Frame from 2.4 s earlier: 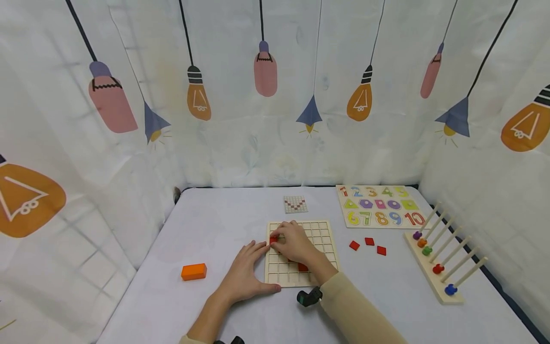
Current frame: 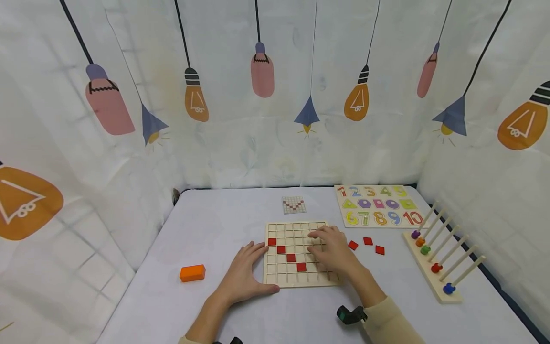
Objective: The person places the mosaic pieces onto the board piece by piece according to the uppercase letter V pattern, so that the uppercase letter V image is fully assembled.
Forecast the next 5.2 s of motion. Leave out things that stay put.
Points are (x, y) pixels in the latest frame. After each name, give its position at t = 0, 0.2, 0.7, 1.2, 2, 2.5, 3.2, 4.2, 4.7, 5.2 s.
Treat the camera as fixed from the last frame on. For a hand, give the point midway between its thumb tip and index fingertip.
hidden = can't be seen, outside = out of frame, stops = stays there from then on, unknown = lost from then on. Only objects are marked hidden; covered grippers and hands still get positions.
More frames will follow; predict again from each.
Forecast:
red square mosaic tile: (353, 246) (353, 246) (353, 246) (353, 246) (353, 244) (354, 244) (347, 243) (326, 248) (316, 253) (310, 256)
right hand: (299, 245) (304, 245) (317, 247) (330, 246) (345, 247) (345, 248) (338, 247) (316, 252) (305, 257) (299, 260)

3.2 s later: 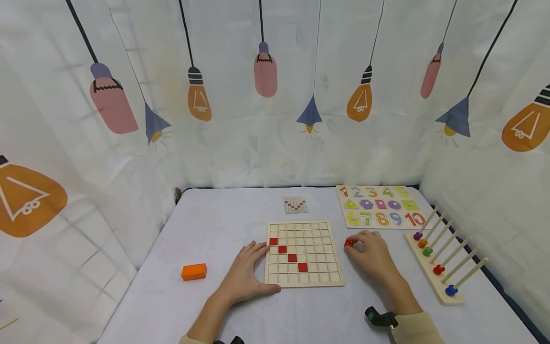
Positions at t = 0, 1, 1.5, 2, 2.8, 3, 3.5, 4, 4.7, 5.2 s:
red square mosaic tile: (349, 244) (328, 249) (318, 253) (312, 256) stops
right hand: (339, 247) (318, 253) (306, 257) (301, 260) (300, 261) (300, 261) (305, 256) (317, 253) (344, 249) (360, 249)

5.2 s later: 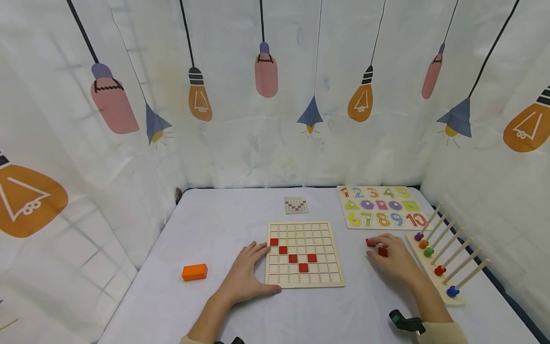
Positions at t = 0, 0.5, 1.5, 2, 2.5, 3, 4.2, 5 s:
red square mosaic tile: (382, 251) (382, 251) (383, 251) (381, 248) (372, 244) (353, 243) (322, 245) (320, 248)
right hand: (361, 250) (371, 252) (373, 256) (371, 253) (363, 250) (344, 247) (311, 249) (308, 253)

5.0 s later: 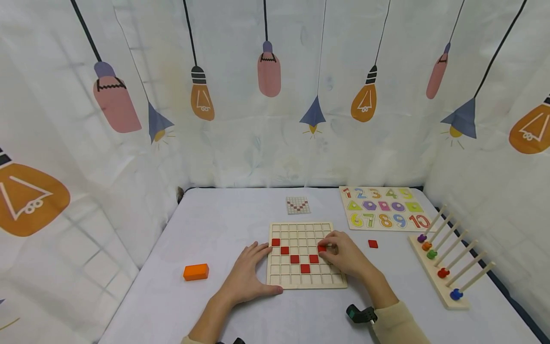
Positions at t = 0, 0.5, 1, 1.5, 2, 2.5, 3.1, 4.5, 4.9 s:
red square mosaic tile: (373, 244) (373, 244) (373, 244) (373, 244) (373, 244) (374, 244) (373, 244) (356, 244) (346, 242)
right hand: (310, 253) (310, 252) (323, 247) (344, 245) (355, 245) (361, 247) (363, 248) (346, 249) (336, 247)

